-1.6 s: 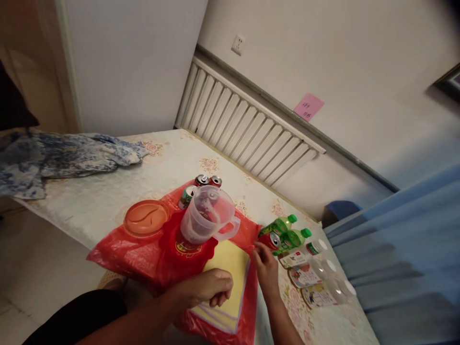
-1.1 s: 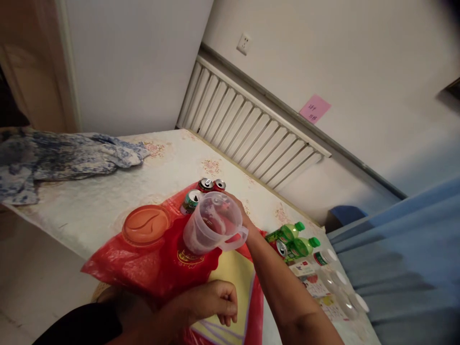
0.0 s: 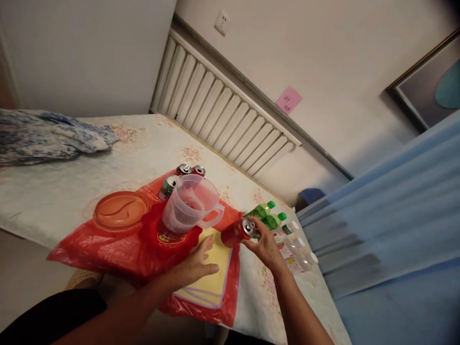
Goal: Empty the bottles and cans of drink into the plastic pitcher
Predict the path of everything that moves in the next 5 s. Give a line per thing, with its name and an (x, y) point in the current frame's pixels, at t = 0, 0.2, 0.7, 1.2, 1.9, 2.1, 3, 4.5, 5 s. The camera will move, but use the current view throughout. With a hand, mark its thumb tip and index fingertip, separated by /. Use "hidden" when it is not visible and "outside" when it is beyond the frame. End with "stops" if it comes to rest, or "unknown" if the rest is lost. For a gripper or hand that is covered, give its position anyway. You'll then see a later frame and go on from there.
clear plastic pitcher: (189, 205) (189, 205) (189, 205) (186, 205) (233, 199) (248, 214) (245, 245) (242, 240) (243, 239)
red drink can: (238, 232) (228, 249) (215, 257) (212, 266) (209, 257) (207, 242) (200, 224) stops
left hand: (217, 266)/(214, 236) (217, 274)/(218, 235) (207, 281)/(218, 247) (199, 294)/(212, 257) (197, 284)/(212, 248) (197, 265)/(209, 234) (195, 240)/(198, 215) stops
right hand: (243, 239)/(246, 218) (235, 256)/(235, 230) (235, 228)/(233, 215) (215, 204)/(218, 217) (270, 189)/(277, 206) (284, 200)/(292, 219) (274, 221)/(282, 236) (259, 215)/(269, 227) (257, 213)/(267, 225)

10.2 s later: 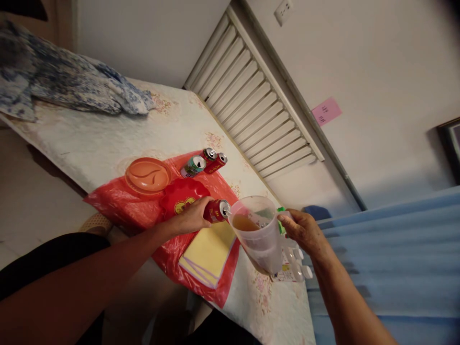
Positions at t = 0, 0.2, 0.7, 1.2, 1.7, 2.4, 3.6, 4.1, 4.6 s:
clear plastic pitcher: (258, 235) (257, 234) (255, 229) (254, 199) (219, 187) (211, 189) (216, 188) stops
red drink can: (217, 211) (217, 211) (216, 210) (216, 227) (219, 253) (224, 244) (251, 252) (264, 242) (263, 241)
left hand: (209, 224)/(217, 204) (209, 224)/(217, 205) (209, 224)/(215, 204) (204, 245)/(220, 219) (201, 275)/(222, 246) (208, 264)/(227, 240) (228, 259)/(235, 239) (229, 265)/(232, 251) (228, 263)/(229, 252)
right hand: (277, 214)/(281, 227) (276, 214)/(280, 228) (279, 212)/(288, 228) (291, 190)/(290, 208) (259, 184)/(258, 196) (253, 204)/(246, 202) (249, 255)/(254, 251) (262, 239)/(267, 242) (254, 242)/(260, 241)

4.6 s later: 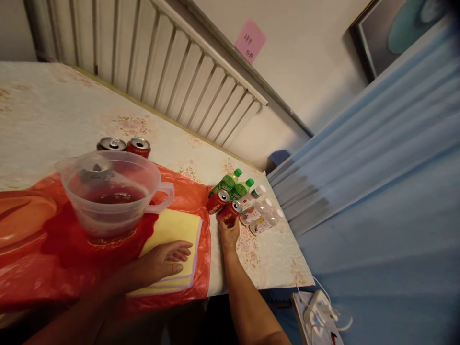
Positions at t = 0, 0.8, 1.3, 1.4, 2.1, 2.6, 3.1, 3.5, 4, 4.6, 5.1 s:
left hand: (184, 267)/(191, 248) (182, 268)/(190, 249) (182, 267)/(190, 249) (182, 267)/(190, 249) (185, 264)/(192, 247) (183, 265)/(190, 249) (182, 266)/(189, 251) (183, 264)/(188, 251) (183, 263)/(187, 253) (180, 268)/(187, 254) (176, 274)/(184, 257)

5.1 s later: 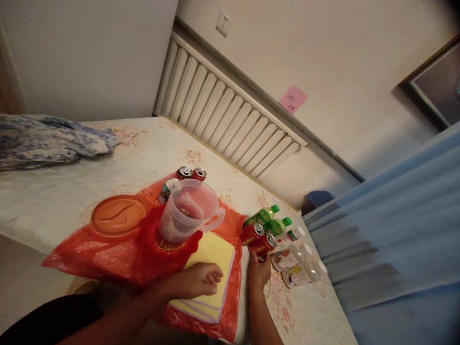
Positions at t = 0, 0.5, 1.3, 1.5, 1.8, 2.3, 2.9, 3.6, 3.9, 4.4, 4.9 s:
red drink can: (198, 175) (198, 175) (198, 175) (198, 175) (198, 175) (198, 175) (197, 178) (242, 224) (225, 265) (215, 270) (211, 281)
left hand: (214, 295)/(221, 281) (217, 291)/(223, 279) (221, 290)/(225, 278) (219, 289)/(224, 279) (219, 291)/(224, 280) (212, 292)/(218, 282) (207, 293)/(216, 281) (216, 275)/(217, 245) (216, 291)/(224, 253) (203, 301)/(216, 264) (192, 317)/(209, 276)
right hand: (255, 251)/(261, 252) (256, 250)/(262, 250) (257, 249)/(263, 249) (256, 249)/(263, 249) (259, 252)/(264, 252) (238, 212)/(239, 209) (196, 184)/(195, 169) (248, 226)/(249, 206) (233, 272)/(231, 240) (234, 222)/(233, 211) (212, 203)/(217, 217)

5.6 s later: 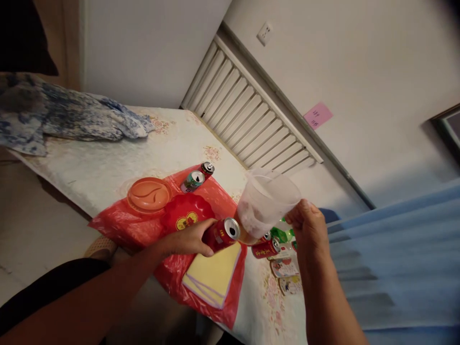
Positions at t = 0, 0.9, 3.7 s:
clear plastic pitcher: (264, 207) (270, 244) (265, 238)
red drink can: (221, 235) (218, 222) hidden
left hand: (211, 255)/(223, 230) (211, 239)/(217, 216) unknown
right hand: (300, 198)/(304, 218) (298, 228)/(307, 243) (284, 218)/(295, 230)

